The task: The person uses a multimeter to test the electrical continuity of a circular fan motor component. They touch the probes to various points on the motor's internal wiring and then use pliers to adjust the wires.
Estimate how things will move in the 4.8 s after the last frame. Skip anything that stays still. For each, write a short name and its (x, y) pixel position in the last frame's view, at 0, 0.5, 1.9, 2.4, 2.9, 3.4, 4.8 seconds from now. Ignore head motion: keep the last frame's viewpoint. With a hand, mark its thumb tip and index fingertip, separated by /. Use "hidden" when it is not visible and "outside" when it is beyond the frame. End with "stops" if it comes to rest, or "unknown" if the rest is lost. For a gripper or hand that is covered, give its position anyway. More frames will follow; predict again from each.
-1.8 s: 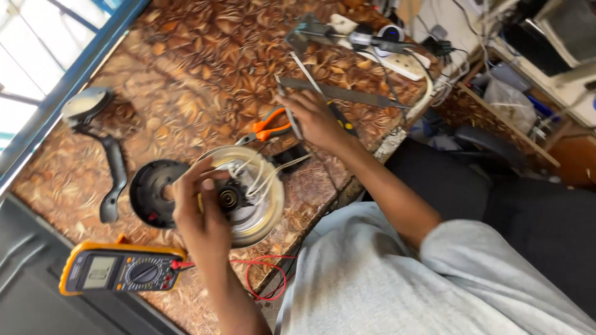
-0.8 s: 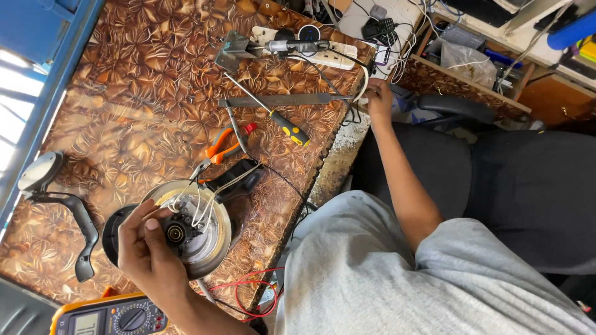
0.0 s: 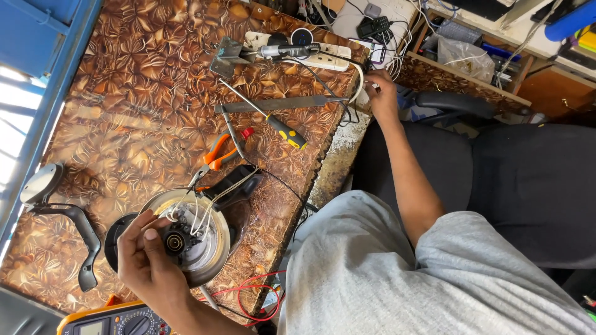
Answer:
steel electric kettle with exposed wiring: (182, 237) (183, 236) (185, 235) (184, 234) (184, 231) (179, 231) (137, 244)
left hand: (148, 229)/(148, 214) (151, 229)/(151, 213) (155, 227)/(155, 210) (153, 225)/(154, 210) (151, 221)/(153, 209) (150, 224)/(152, 208) (116, 238)/(118, 220)
right hand: (365, 85)/(360, 78) (357, 98)/(357, 93) (358, 100)/(356, 96) (355, 101)/(356, 95) (366, 119)/(357, 127) (328, 151)/(331, 150) (327, 172)/(323, 162)

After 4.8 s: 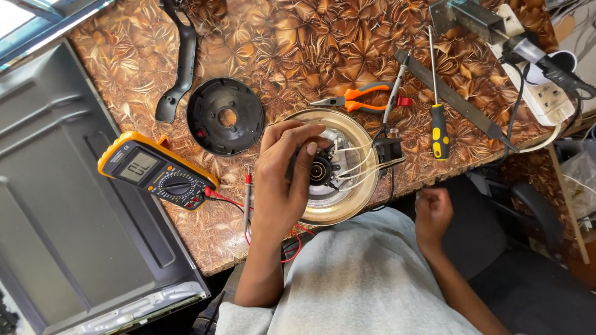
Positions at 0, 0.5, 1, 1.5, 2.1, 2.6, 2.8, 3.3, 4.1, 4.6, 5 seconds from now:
steel electric kettle with exposed wiring: (325, 167) (318, 165) (309, 156) stops
left hand: (310, 144)/(325, 128) (307, 143)/(321, 132) (302, 139)/(315, 126) (301, 137)/(315, 124) (301, 138)/(316, 125) (302, 138)/(316, 125) (301, 139)/(316, 126) (302, 140)/(316, 127) (301, 140)/(315, 126) stops
right hand: (421, 193)/(426, 183) (389, 188)/(396, 181) (344, 163)/(347, 159) (342, 163)/(344, 157) (344, 164)/(347, 161) stops

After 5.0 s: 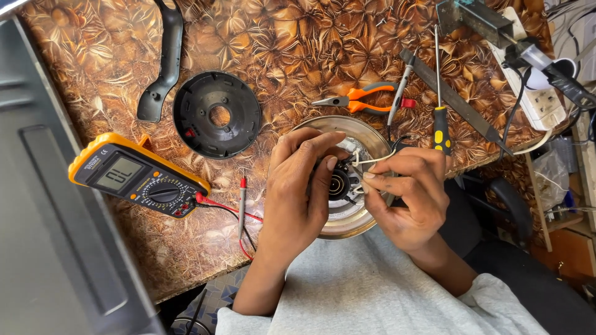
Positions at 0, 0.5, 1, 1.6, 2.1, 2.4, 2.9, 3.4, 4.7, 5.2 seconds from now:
steel electric kettle with exposed wiring: (337, 178) (338, 179) (341, 179) (347, 188) (344, 191) (344, 191) (343, 191) (345, 194) (349, 212) (344, 208)
small thin metal blade: (359, 173) (355, 172) (380, 176) (370, 203) (366, 204) (366, 205) (363, 205) (366, 207) (371, 215) (369, 215)
left hand: (329, 159)/(341, 137) (330, 158)/(344, 139) (332, 157)/(345, 138) (339, 162)/(353, 145) (337, 164)/(352, 146) (336, 164)/(352, 146) (336, 165)/(351, 147) (337, 165)/(351, 148) (362, 227)/(362, 223) (361, 226)/(359, 219)
right hand: (365, 176)/(368, 178) (362, 177)/(363, 179) (389, 186)/(391, 182) (381, 210)/(376, 203) (377, 208)/(372, 202) (377, 209)/(372, 202) (375, 208)/(369, 203) (377, 210)/(372, 203) (383, 216)/(378, 211) (375, 222)/(376, 210)

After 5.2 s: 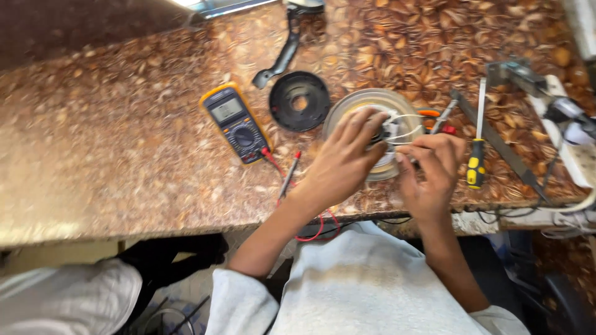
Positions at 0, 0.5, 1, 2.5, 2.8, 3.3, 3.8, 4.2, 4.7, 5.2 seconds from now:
steel electric kettle with exposed wiring: (374, 135) (371, 134) (369, 137) (375, 128) (376, 121) (384, 117) (383, 117) (379, 122) (372, 124) (371, 129)
orange-handled needle-nose pliers: (427, 114) hidden hidden (405, 115) (442, 66) (449, 115) (451, 97) (447, 80) (406, 75) (414, 83)
left hand: (384, 151)/(384, 148) (375, 155)/(384, 142) (382, 160)/(381, 149) (392, 146)/(382, 106) (381, 123)/(383, 104) (395, 135)/(375, 85) (397, 134)/(407, 105) (374, 111)/(388, 84) (370, 112)/(384, 82) (367, 117)/(385, 87)
right hand: (395, 153)/(398, 150) (395, 148)/(397, 146) (391, 149)/(395, 148) (407, 127)/(413, 108) (441, 80)/(437, 77) (460, 128)/(447, 120) (478, 112)/(480, 84) (482, 98)/(493, 81) (425, 105)/(412, 94) (400, 106)/(377, 98)

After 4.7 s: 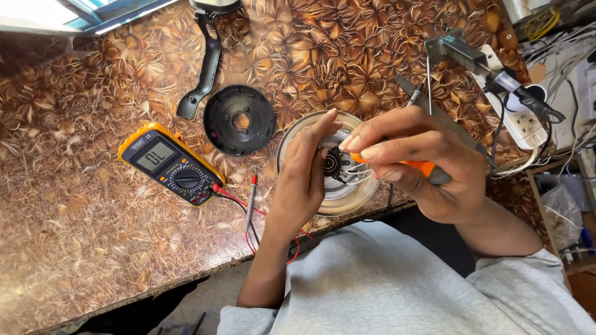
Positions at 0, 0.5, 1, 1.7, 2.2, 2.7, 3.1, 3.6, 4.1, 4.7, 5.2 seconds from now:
steel electric kettle with exposed wiring: (330, 163) (330, 167) (329, 167) (328, 165) (330, 166) (330, 167) (330, 167) (333, 186) (343, 175) (343, 175) (334, 170)
orange-handled needle-nose pliers: (365, 156) (376, 170) (346, 161) (350, 161) (354, 162) (385, 163) (439, 130) (466, 114) (381, 132) (362, 132) (362, 132)
left hand: (325, 149)/(333, 113) (322, 154)/(334, 117) (326, 153)/(332, 120) (324, 151)/(334, 116) (324, 151)/(335, 117) (323, 153)/(333, 121) (325, 152)/(334, 118) (351, 192)/(355, 151) (352, 160)/(357, 158) (345, 157)/(350, 158) (339, 153)/(341, 154)
right hand: (391, 172)/(373, 157) (362, 177)/(332, 166) (357, 160)/(331, 150) (389, 177)/(365, 189) (381, 160)/(353, 151) (351, 175)/(327, 177) (414, 157)/(386, 169) (537, 96)/(534, 88) (400, 130)/(412, 126) (398, 142)/(400, 135) (405, 139)/(401, 132)

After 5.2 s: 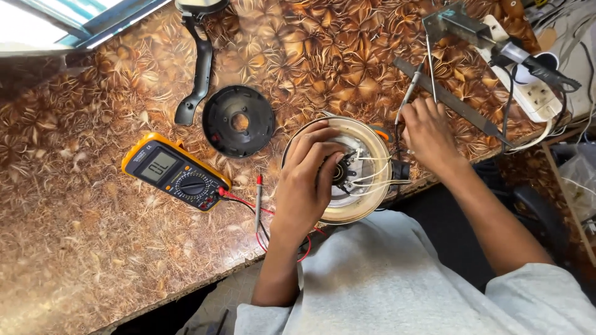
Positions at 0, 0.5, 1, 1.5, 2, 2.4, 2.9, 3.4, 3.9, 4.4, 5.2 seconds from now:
steel electric kettle with exposed wiring: (337, 170) (336, 169) (334, 163) stops
left hand: (340, 153)/(343, 154) (335, 152)/(343, 150) (334, 147)/(343, 146) stops
right hand: (410, 126)/(405, 120) (427, 114)/(427, 111) (375, 173)/(374, 166) (365, 165)/(366, 165) (366, 162)/(368, 167) stops

